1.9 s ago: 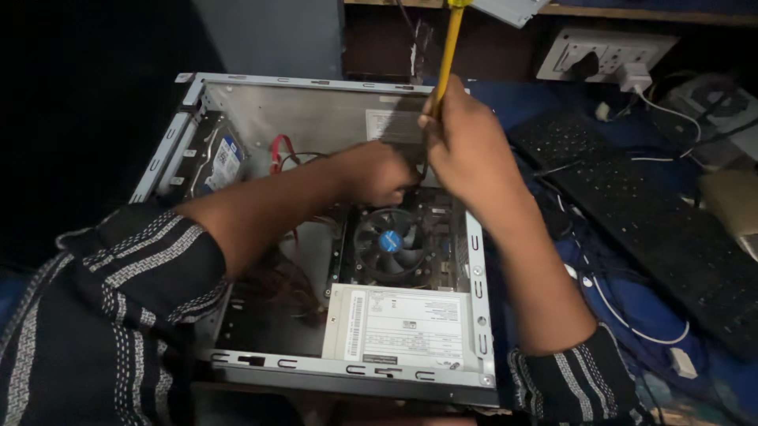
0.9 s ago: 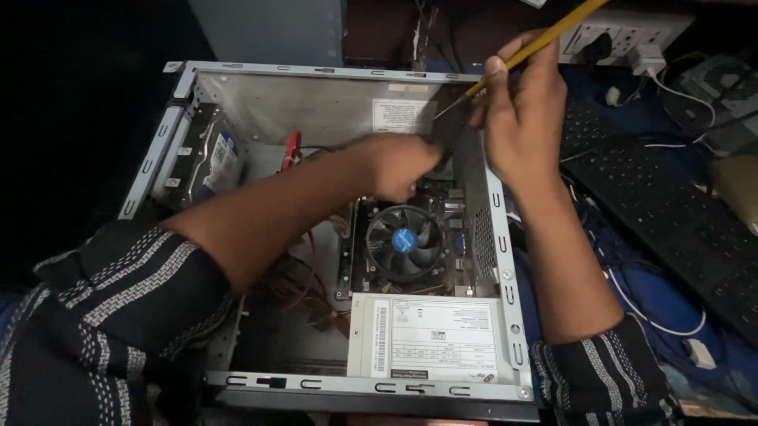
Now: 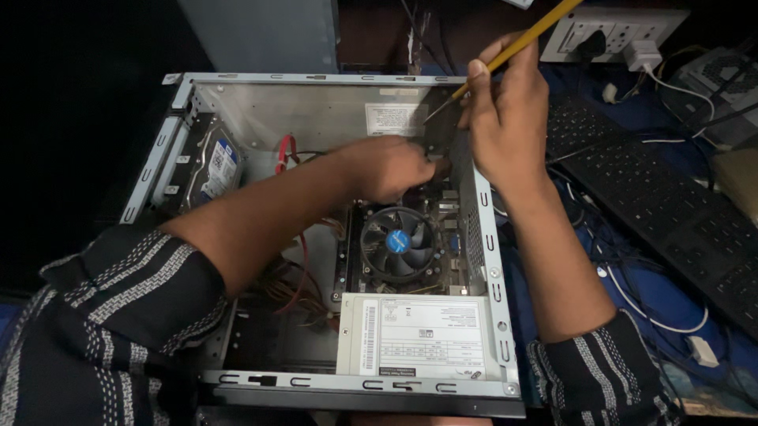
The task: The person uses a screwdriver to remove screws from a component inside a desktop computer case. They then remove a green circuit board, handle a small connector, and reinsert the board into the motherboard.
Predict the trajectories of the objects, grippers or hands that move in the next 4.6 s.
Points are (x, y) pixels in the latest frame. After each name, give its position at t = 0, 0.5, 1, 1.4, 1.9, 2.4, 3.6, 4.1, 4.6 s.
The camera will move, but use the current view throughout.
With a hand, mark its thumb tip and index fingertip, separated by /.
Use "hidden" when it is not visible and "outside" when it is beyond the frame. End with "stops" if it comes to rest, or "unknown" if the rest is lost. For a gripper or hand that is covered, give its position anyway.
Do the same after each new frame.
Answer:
left hand: (405, 184)/(434, 168) (407, 183)/(440, 159) (398, 183)/(440, 149) (402, 189)/(437, 158) (403, 197)/(421, 178) (399, 189)/(413, 177) (404, 183)/(417, 166) (398, 180)/(403, 171) (399, 182)/(405, 171)

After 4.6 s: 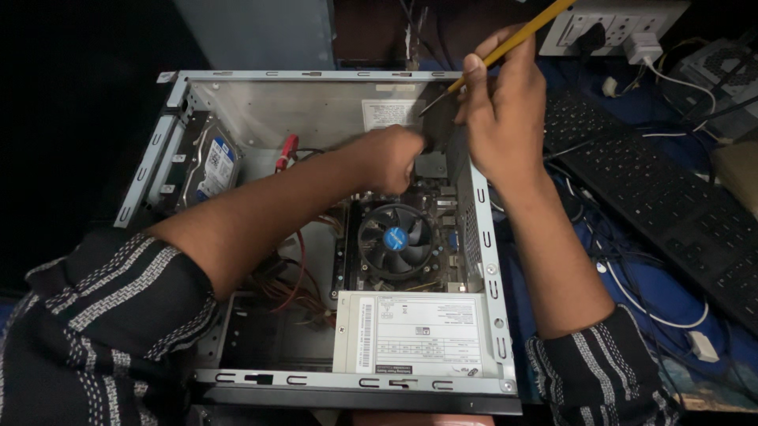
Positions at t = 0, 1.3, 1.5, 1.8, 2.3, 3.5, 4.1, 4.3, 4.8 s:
yellow screwdriver: (514, 40) (515, 39) (516, 40) (514, 41) (521, 35) (535, 30) (521, 31) (515, 35) (515, 35)
left hand: (400, 179)/(406, 167) (410, 177)/(419, 175) (411, 185)/(418, 179) (409, 186)/(417, 178) (405, 189)/(416, 180) (444, 131)/(428, 158) (402, 175)/(409, 165) (398, 179)/(409, 163) (401, 179)/(406, 173)

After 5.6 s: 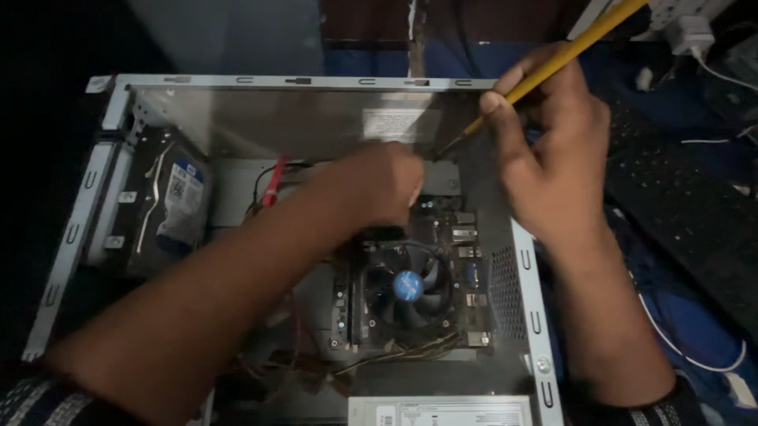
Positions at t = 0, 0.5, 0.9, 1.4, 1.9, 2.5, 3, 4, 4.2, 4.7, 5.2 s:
yellow screwdriver: (560, 59) (538, 62) (536, 67) (519, 73) (510, 78) (487, 82) (490, 66) (467, 75) (487, 68) (469, 74) (475, 70)
left hand: (404, 208)/(407, 199) (411, 187)/(413, 175) (433, 185)/(430, 179) (399, 184)/(411, 172) (394, 191)/(399, 177) (385, 195)/(396, 178) (385, 195)/(396, 176) (391, 194)/(391, 177) (392, 194)/(391, 177) (394, 192)/(389, 174) (399, 191)/(389, 173)
right hand: (493, 95)/(509, 85) (460, 119)/(474, 111) (458, 116)/(471, 107) (436, 143)/(450, 119) (430, 147)/(438, 122) (420, 159)/(422, 126) (415, 147)/(412, 127) (409, 157)/(399, 132) (408, 154)/(398, 132) (408, 158)/(395, 135) (418, 154)/(398, 128)

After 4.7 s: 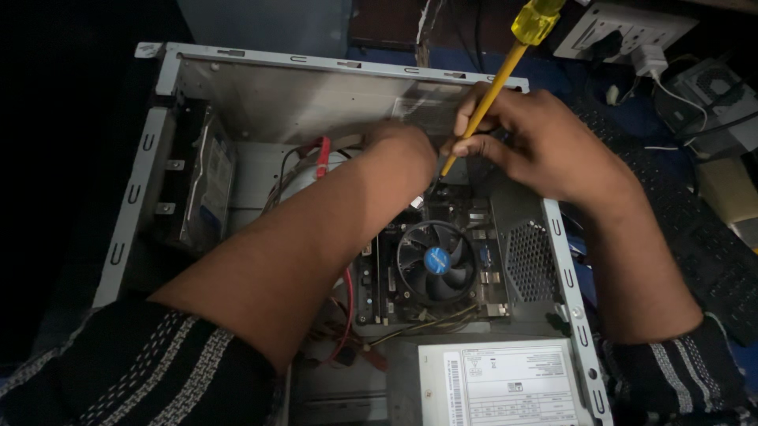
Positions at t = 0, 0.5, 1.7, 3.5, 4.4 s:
yellow screwdriver: (500, 80) (505, 78) outside (607, 161) (607, 161)
left hand: (415, 185)/(406, 170) (420, 184)/(407, 169) (410, 189)/(388, 171) (393, 181)/(387, 172) (380, 180)/(370, 174)
right hand: (463, 147)/(455, 126) (471, 144)/(459, 120) outside unknown

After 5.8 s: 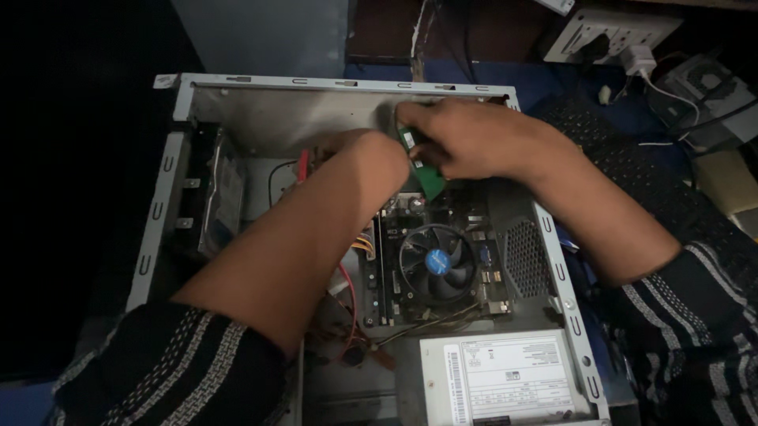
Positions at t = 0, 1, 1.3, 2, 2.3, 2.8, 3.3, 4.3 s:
green RAM stick: (419, 162) (418, 163) (420, 163) (418, 161) (420, 161) (421, 161) (686, 126) (654, 184)
left hand: (369, 186)/(363, 182) (364, 187)/(359, 183) (366, 188)/(362, 184) (363, 191)/(360, 187) (364, 190)/(362, 185) (361, 190)/(359, 186) (421, 193)/(428, 187) (434, 197)/(430, 193)
right hand: (421, 160)/(401, 126) (423, 167)/(399, 134) (422, 161)/(399, 126) (423, 160)/(405, 126) (425, 160)/(405, 124) (423, 155)/(406, 120) (716, 116)/(755, 106) (671, 173)/(687, 183)

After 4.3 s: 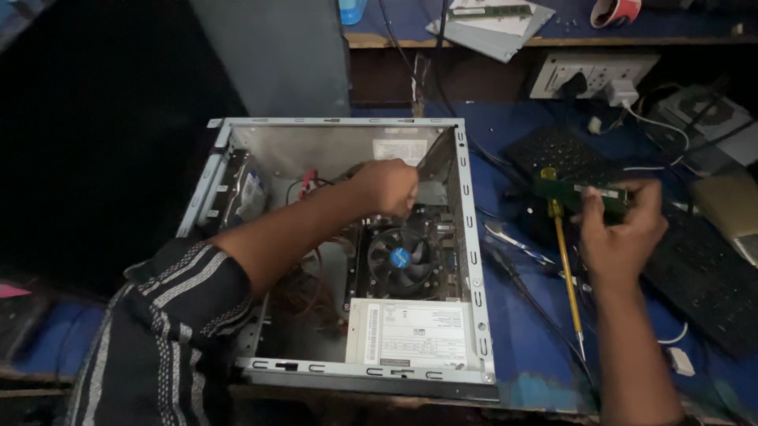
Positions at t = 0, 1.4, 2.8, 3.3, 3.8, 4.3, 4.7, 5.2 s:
green RAM stick: (580, 196) (570, 197) (575, 198) (574, 199) (574, 200) (586, 196) (564, 227) (573, 245)
left hand: (403, 209)/(400, 206) (395, 213)/(395, 209) (396, 208)/(403, 209) (402, 207)/(402, 207) (405, 214)/(402, 200) (393, 200)/(395, 195) (513, 277)/(531, 268) (541, 234)/(545, 221)
right hand: (592, 186)/(608, 195) (582, 190)/(599, 196) (589, 187)/(603, 196) (586, 188)/(600, 195) (585, 188)/(600, 197) (590, 190)/(611, 192) (576, 242)/(567, 214) (568, 216)/(576, 200)

